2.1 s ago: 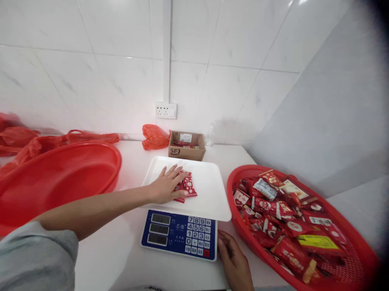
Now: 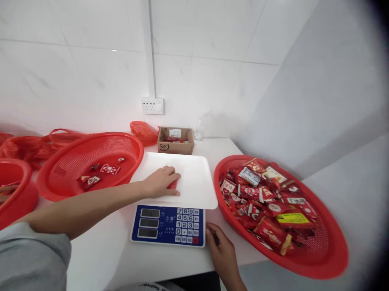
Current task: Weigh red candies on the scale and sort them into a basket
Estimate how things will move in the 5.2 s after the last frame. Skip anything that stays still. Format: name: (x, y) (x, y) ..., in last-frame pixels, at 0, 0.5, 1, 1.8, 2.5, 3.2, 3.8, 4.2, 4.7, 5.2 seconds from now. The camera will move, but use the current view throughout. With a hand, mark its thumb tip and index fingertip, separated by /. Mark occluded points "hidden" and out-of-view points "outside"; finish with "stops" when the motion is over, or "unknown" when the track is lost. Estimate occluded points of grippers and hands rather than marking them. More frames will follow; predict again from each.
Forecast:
flat red rectangular packet: (173, 184) (152, 162) (135, 167) (110, 175) stops
large red packet with gold characters: (270, 234) (270, 234) (256, 213) (238, 188) (186, 201) (186, 209) (173, 205) (173, 214) (167, 222) (169, 222)
left hand: (177, 195)/(179, 180) (153, 155)/(153, 152) unknown
right hand: (206, 229)/(202, 226) (208, 228)/(201, 225) (245, 226)/(232, 215) (233, 188)/(235, 186) (187, 187)/(177, 197) (187, 202)/(176, 207) (175, 210)/(178, 221) (167, 223)/(179, 234) (163, 228)/(181, 243) (163, 228)/(166, 246)

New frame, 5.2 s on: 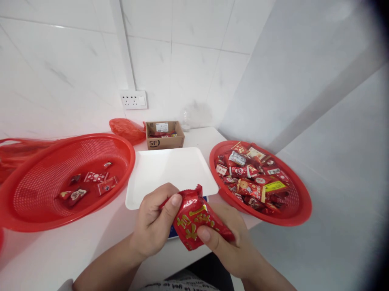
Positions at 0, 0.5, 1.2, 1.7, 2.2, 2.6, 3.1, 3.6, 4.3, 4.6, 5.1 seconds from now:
large red packet with gold characters: (196, 218) (198, 221) (203, 211) (204, 212) (203, 215) (204, 215) (183, 194) (167, 169) (165, 171) (166, 170) (164, 177)
pink and white candy with gold ends: hidden hidden hidden hidden hidden hidden hidden hidden (223, 160) (217, 165) (200, 180)
left hand: (179, 192)/(180, 213) (180, 196)/(183, 214) (204, 213)/(201, 230) (205, 217)/(206, 236) (200, 217)/(211, 229) (200, 206)/(205, 226) (175, 186)/(181, 186) (168, 168)/(169, 159) (171, 169)/(164, 163) (173, 168)/(165, 156) (173, 172)/(171, 162)
right hand: (195, 227)/(197, 242) (197, 228)/(212, 241) (212, 233)/(196, 231) (203, 242)/(191, 234) (190, 231)/(199, 241) (190, 236)/(203, 241) (212, 198)/(217, 206) unknown

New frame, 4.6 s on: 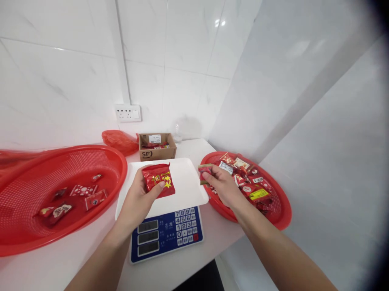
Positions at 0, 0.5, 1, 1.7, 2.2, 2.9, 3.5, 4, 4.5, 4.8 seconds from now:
large red packet with gold characters: (158, 180) (156, 188) (152, 186) stops
pink and white candy with gold ends: (205, 175) (189, 190) (175, 204) (175, 215) (175, 215) (174, 194) (174, 188) stops
left hand: (164, 179)/(157, 167) (164, 182)/(163, 173) (168, 197)/(167, 212) (168, 202)/(166, 225) (187, 213)/(170, 231) (172, 188)/(174, 186) (171, 194)/(174, 185) (173, 196)/(176, 185) (174, 197)/(178, 187) (175, 199)/(179, 188)
right hand: (200, 173)/(196, 172) (183, 192)/(188, 183) (177, 213)/(182, 218) (177, 218)/(183, 233) (178, 221)/(186, 237) (205, 195)/(196, 198) unknown

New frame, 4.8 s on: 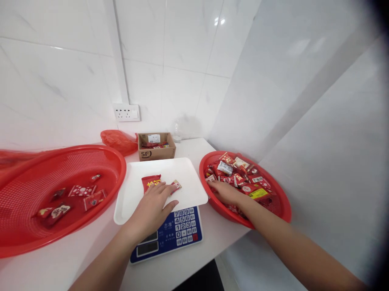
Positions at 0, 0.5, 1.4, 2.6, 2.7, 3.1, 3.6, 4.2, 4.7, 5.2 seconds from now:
dark red packet with white label: hidden hidden hidden (179, 195) (179, 195) (169, 188) hidden hidden (153, 203) (153, 203)
small orange-red candy: hidden hidden hidden (195, 229) (194, 229) (194, 198) (188, 198) (182, 199) (161, 183) (163, 185)
left hand: (174, 199)/(178, 188) (162, 184)/(163, 178) (170, 188)/(172, 184) (183, 198)/(183, 207) (182, 197)/(183, 206) (172, 190)/(168, 196) (182, 197)/(180, 205) (186, 197)/(179, 204) (165, 180)/(161, 179) (167, 183)/(164, 179)
right hand: (206, 193)/(204, 187) (210, 190)/(204, 183) (218, 172)/(220, 177) (183, 200)/(185, 218) (182, 200)/(184, 218) (195, 188)/(193, 182) (187, 198)/(186, 186) (184, 209)/(179, 213) (207, 191)/(206, 191) (204, 196)/(205, 195)

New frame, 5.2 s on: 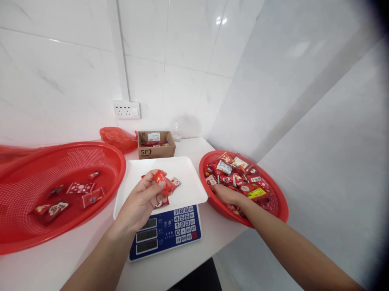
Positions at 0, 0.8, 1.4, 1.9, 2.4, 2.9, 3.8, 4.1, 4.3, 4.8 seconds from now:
small orange-red candy: (164, 183) (172, 195) (181, 210) (176, 225) (182, 229) (179, 228) (177, 228) (177, 229) (181, 224) (180, 221)
small orange-red candy: hidden hidden (205, 189) (191, 204) (195, 207) (196, 205) (195, 208) (196, 209) (192, 204) (195, 204)
left hand: (169, 180)/(165, 176) (180, 191)/(176, 189) (187, 197)/(192, 203) (187, 198)/(186, 222) (193, 212)/(197, 223) (192, 205)/(194, 219) (190, 207)/(188, 221) (190, 207)/(188, 222) (190, 204)/(193, 218) (188, 197)/(193, 205)
right hand: (204, 194)/(204, 194) (210, 201)/(210, 200) (202, 187)/(201, 187) (194, 206)/(179, 202) (196, 210)/(187, 216) (196, 207)/(183, 205) (196, 211)/(182, 207) (201, 210)/(184, 206) (194, 210)/(182, 203) (193, 201)/(190, 202)

